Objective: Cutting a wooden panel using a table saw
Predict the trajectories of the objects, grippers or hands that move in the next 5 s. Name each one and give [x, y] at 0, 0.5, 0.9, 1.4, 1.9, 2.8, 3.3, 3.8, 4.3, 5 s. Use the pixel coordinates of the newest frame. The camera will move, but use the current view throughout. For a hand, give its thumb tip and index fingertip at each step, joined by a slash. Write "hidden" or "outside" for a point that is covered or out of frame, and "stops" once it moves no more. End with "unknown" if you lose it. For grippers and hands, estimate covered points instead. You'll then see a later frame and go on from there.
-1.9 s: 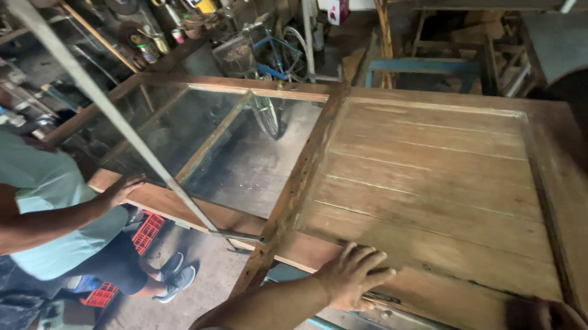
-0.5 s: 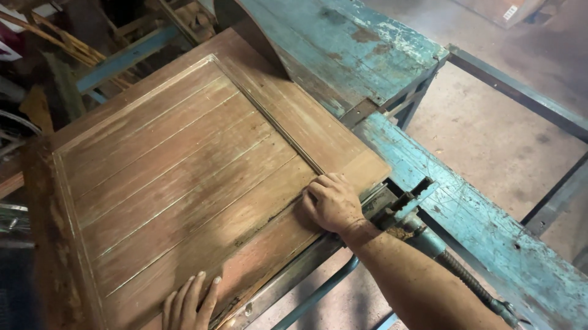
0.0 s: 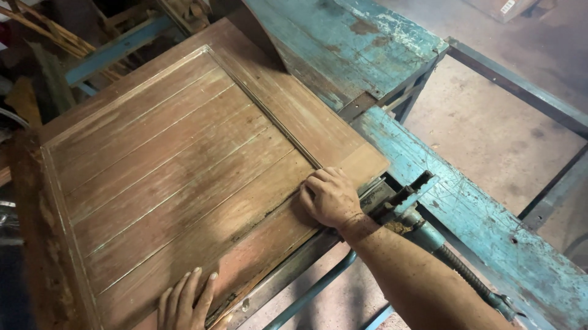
wooden panelled door: [184, 179] [184, 175] [185, 173] [183, 174] [184, 173] [181, 171] stops
left hand: [225, 313]/[213, 275] [231, 316]/[213, 275] [231, 313]/[213, 274] [230, 313]/[212, 274] [223, 306]/[212, 272] [227, 307]/[211, 270] [222, 299]/[208, 267] [195, 288]/[211, 267] [210, 287]/[213, 267] [208, 293]/[207, 263]

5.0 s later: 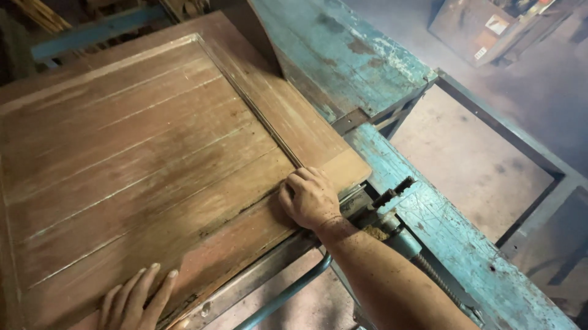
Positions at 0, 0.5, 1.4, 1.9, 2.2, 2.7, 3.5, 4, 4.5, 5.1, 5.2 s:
wooden panelled door: [156, 165] [154, 163] [155, 162] [156, 162] [157, 162] [157, 159] [160, 158] stops
left hand: [171, 307]/[173, 273] [163, 305]/[171, 272] [147, 296]/[169, 273] [174, 309]/[169, 273] [151, 294]/[168, 273] [155, 292]/[165, 272] [149, 290]/[164, 271] [145, 285]/[165, 269] [156, 292]/[164, 266] [174, 301]/[166, 265] [175, 303]/[165, 265]
right hand: [282, 183]/[292, 192] [280, 183]/[289, 190] [278, 183]/[287, 189] [279, 183]/[287, 188] [278, 183]/[285, 188] [274, 182]/[282, 186] [275, 180]/[282, 186] [275, 179]/[283, 185] stops

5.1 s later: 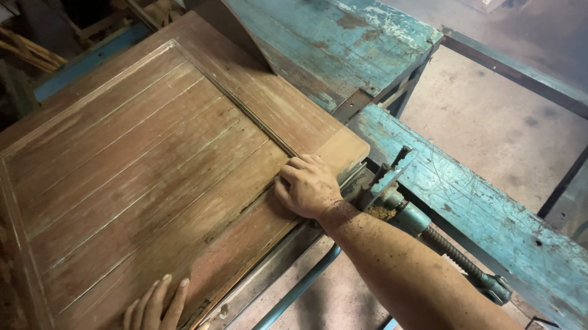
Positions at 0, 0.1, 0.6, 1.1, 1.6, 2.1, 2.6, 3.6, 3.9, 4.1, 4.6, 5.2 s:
left hand: [198, 315]/[186, 280] [199, 317]/[185, 280] [173, 304]/[184, 279] [202, 317]/[185, 278] [183, 305]/[183, 276] [164, 295]/[181, 275] [197, 315]/[180, 275] [174, 297]/[175, 275] [174, 299]/[174, 273] [161, 290]/[175, 274] [177, 300]/[175, 272] [163, 293]/[173, 270]
right hand: [276, 176]/[287, 181] [276, 175]/[287, 181] [275, 177]/[286, 181] [274, 175]/[286, 179] [273, 175]/[283, 178] [273, 174]/[284, 178] [271, 173]/[279, 177] [266, 172]/[274, 172] stops

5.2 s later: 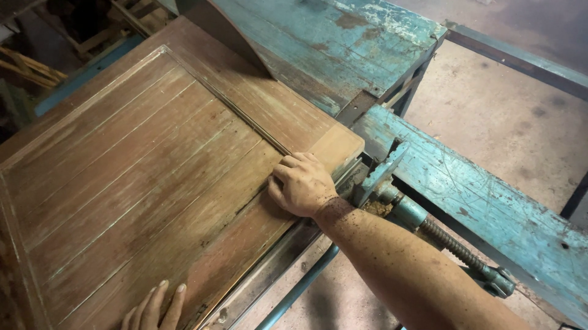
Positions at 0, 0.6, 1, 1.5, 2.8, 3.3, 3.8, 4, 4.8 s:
wooden panelled door: [154, 180] [154, 178] [154, 178] [153, 175] [150, 174] [149, 174] stops
left hand: [172, 310]/[180, 286] [170, 309]/[182, 284] [199, 319]/[181, 283] [200, 321]/[181, 281] [190, 311]/[179, 278] [195, 316]/[178, 276] [197, 313]/[177, 275] [196, 314]/[176, 274] [196, 309]/[175, 272]
right hand: [270, 177]/[279, 180] [268, 174]/[279, 179] [268, 174]/[278, 177] [266, 172]/[277, 177] [265, 171]/[275, 174] [263, 170]/[275, 173] [262, 169]/[272, 171] stops

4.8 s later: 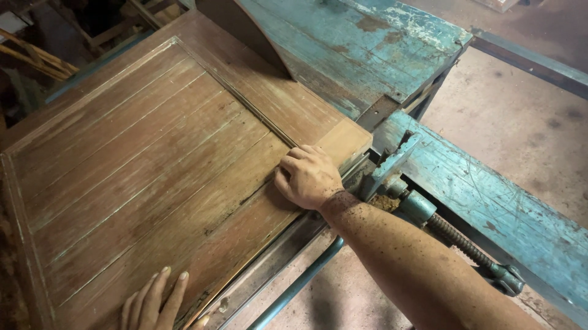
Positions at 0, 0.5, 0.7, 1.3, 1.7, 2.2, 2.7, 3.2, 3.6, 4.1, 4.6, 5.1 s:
wooden panelled door: [163, 168] [161, 168] [159, 168] [156, 169] [155, 169] [155, 168] [154, 167] [153, 167] [153, 165] [151, 164] [149, 164] [146, 164]
left hand: [205, 314]/[185, 274] [204, 317]/[183, 275] [204, 315]/[183, 274] [201, 316]/[180, 274] [201, 316]/[181, 274] [201, 313]/[181, 273] [199, 312]/[179, 272] [198, 310]/[178, 270] [198, 308]/[178, 270] [199, 308]/[178, 268] stops
right hand: [277, 169]/[287, 172] [276, 168]/[288, 172] [274, 169]/[285, 170] [273, 167]/[287, 171] [272, 166]/[286, 171] [271, 165]/[285, 169] [269, 165]/[282, 167] [269, 163]/[283, 168] [268, 164]/[282, 167] [268, 161]/[281, 165] stops

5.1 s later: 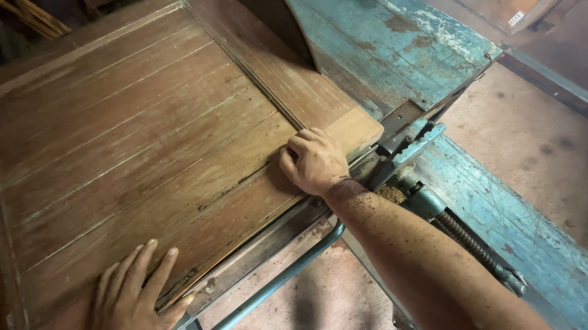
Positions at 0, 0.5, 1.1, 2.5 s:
wooden panelled door: [154, 138] [152, 136] [153, 134] [136, 131]
left hand: [191, 293]/[173, 250] [189, 291]/[173, 249] [189, 290]/[171, 247] [180, 284]/[175, 246]

